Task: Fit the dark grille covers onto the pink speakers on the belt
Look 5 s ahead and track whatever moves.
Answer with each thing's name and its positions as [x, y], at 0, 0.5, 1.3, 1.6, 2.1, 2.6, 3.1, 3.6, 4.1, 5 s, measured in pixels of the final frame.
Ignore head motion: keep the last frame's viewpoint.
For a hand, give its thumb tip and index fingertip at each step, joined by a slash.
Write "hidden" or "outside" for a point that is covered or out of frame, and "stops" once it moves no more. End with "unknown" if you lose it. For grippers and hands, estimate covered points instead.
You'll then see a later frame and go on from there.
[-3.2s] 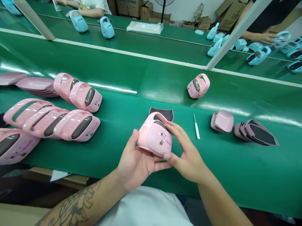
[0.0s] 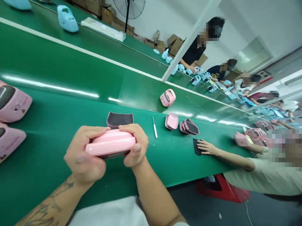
pink speaker with handle: [111, 144] [101, 144] [111, 149] [111, 150] [112, 147] [111, 143] [92, 161] [98, 160] [94, 156] [85, 156]
pink cartoon-printed front cover: hidden hidden hidden hidden [105, 162] [110, 154] [102, 161] [95, 168] [86, 175] [83, 166]
small white screwdriver: [155, 129] [155, 129] [155, 129] [155, 129] [155, 129] [155, 129] [155, 129] [155, 129] [155, 129] [115, 165]
right hand: [134, 145]/[118, 129] [110, 157]/[117, 128] [112, 167]/[120, 133] [109, 169]/[121, 133] [123, 154]/[118, 138] [125, 150]/[118, 133] [92, 194]/[96, 164] [101, 183]/[98, 172] [134, 142]/[132, 132] [112, 164]/[103, 163]

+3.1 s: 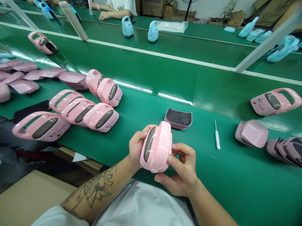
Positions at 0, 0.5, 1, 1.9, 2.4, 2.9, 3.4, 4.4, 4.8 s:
pink speaker with handle: [156, 148] [161, 149] [158, 144] [146, 140] [147, 137] [149, 137] [147, 136] [170, 149] [178, 152]
pink cartoon-printed front cover: [165, 152] [158, 155] [152, 159] [145, 147] [147, 142] [149, 143] [146, 141] [177, 156] [186, 163]
small white screwdriver: [217, 137] [217, 137] [217, 137] [169, 158] [168, 148] [162, 144] [161, 143] [175, 175] [191, 184]
left hand: [149, 131]/[159, 129] [152, 130]/[161, 132] [152, 130]/[158, 128] [141, 132]/[139, 127] [144, 130]/[147, 125] [145, 132]/[150, 127] [149, 143]/[150, 128] [181, 169]/[177, 143] [183, 164]/[190, 152]
right hand: [155, 177]/[164, 155] [161, 171]/[163, 162] [193, 144]/[191, 131] [165, 156]/[157, 150] [164, 146]/[155, 141] [166, 147]/[158, 146] [163, 144]/[156, 142] [177, 178]/[173, 162] [187, 182]/[183, 155]

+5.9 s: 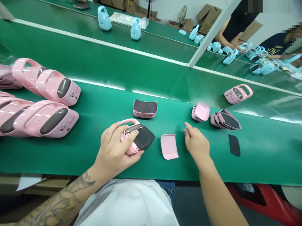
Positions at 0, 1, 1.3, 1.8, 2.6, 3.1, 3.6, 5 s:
pink speaker with handle: [135, 137] [124, 138] [124, 139] [125, 138] [123, 139] [123, 138] [125, 138] [125, 141]
pink cartoon-printed front cover: [169, 146] [165, 134] [160, 141] [157, 141] [118, 146] [117, 138] [121, 141] [118, 147]
small white screwdriver: [186, 127] [190, 134] [190, 134] [190, 134] [190, 134] [174, 142] [175, 123] [140, 130]
left hand: [138, 145]/[136, 134] [112, 151]/[120, 141] [114, 149]/[119, 141] [115, 149]/[120, 139] [116, 153]/[118, 134] [112, 147]/[117, 133] [114, 144]/[124, 133] [121, 152]/[119, 137]
right hand: [186, 130]/[184, 123] [171, 139]/[166, 129] [156, 149]/[155, 137] [158, 150]/[156, 129] [133, 156]/[136, 134] [168, 148]/[169, 135] [176, 126]/[176, 120] [135, 154]/[127, 145]

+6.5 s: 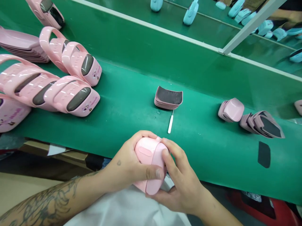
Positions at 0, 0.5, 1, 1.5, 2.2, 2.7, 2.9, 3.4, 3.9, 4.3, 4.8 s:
pink speaker with handle: [150, 164] [149, 164] [151, 153] [151, 150] [145, 148] [144, 151] [143, 147] [148, 151] [145, 162] [145, 162] [147, 168]
pink cartoon-printed front cover: [157, 169] [156, 170] [158, 158] [158, 156] [153, 158] [152, 161] [151, 159] [156, 159] [152, 172] [152, 171] [154, 176]
left hand: [165, 176]/[157, 140] [165, 166]/[157, 140] [167, 146]/[157, 132] [169, 142]/[157, 130] [164, 165]/[155, 132] [163, 163]/[157, 139] [160, 156]/[154, 131] [168, 148]/[156, 128] [163, 171]/[152, 144] [160, 171]/[150, 145] [161, 192]/[152, 153]
right hand: [148, 188]/[163, 149] [149, 186]/[161, 150] [148, 188]/[162, 134] [149, 178]/[163, 132] [143, 180]/[161, 143] [142, 181]/[157, 148] [143, 179]/[157, 143] [147, 180]/[161, 136] [140, 195]/[157, 151] [143, 187]/[156, 153] [142, 194]/[158, 157]

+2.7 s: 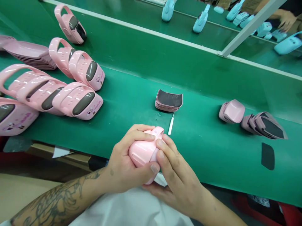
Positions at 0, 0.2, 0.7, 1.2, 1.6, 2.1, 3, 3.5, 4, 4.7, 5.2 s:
pink speaker with handle: [145, 153] [145, 149] [150, 153] [147, 163] [147, 164] [149, 170] [148, 175] stops
pink cartoon-printed front cover: [153, 162] [152, 160] [157, 161] [153, 174] [153, 173] [156, 177] [154, 184] stops
left hand: [164, 164]/[158, 141] [161, 157]/[155, 133] [169, 150]/[157, 131] [165, 172]/[153, 146] [162, 172]/[151, 147] [162, 193]/[153, 155] [160, 199]/[152, 159] [165, 192]/[152, 154] [164, 197]/[152, 158] [164, 188]/[152, 156] [165, 188]/[153, 155]
right hand: [144, 182]/[158, 150] [145, 180]/[158, 145] [149, 181]/[162, 139] [142, 196]/[158, 153] [145, 188]/[157, 155] [144, 195]/[159, 159] [144, 193]/[159, 164] [147, 191]/[158, 162] [147, 196]/[155, 165] [146, 195]/[156, 162] [144, 194]/[160, 160]

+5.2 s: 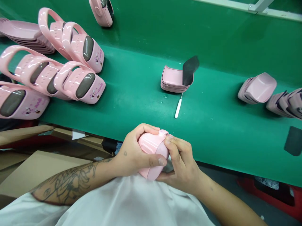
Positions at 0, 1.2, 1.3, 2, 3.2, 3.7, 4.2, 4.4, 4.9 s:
pink speaker with handle: [153, 154] [157, 111] [164, 107] [169, 114] [165, 113] [166, 135] [163, 140] [161, 141] [167, 125]
pink cartoon-printed front cover: [159, 161] [160, 123] [162, 120] [168, 131] [166, 129] [174, 145] [171, 149] [170, 151] [172, 134]
left hand: [169, 165]/[157, 135] [149, 138]/[137, 87] [151, 127]/[144, 84] [167, 123]/[162, 95] [154, 112]/[156, 98] [166, 154]/[173, 112] [168, 156]/[174, 120] [165, 154]/[173, 122] [165, 137]/[160, 106]
right hand: [150, 170]/[165, 140] [189, 119]/[165, 103] [191, 119]/[174, 100] [191, 123]/[175, 102] [184, 130]/[179, 96] [162, 152]/[162, 117] [163, 152]/[161, 124] [163, 155]/[160, 125] [173, 139]/[178, 110]

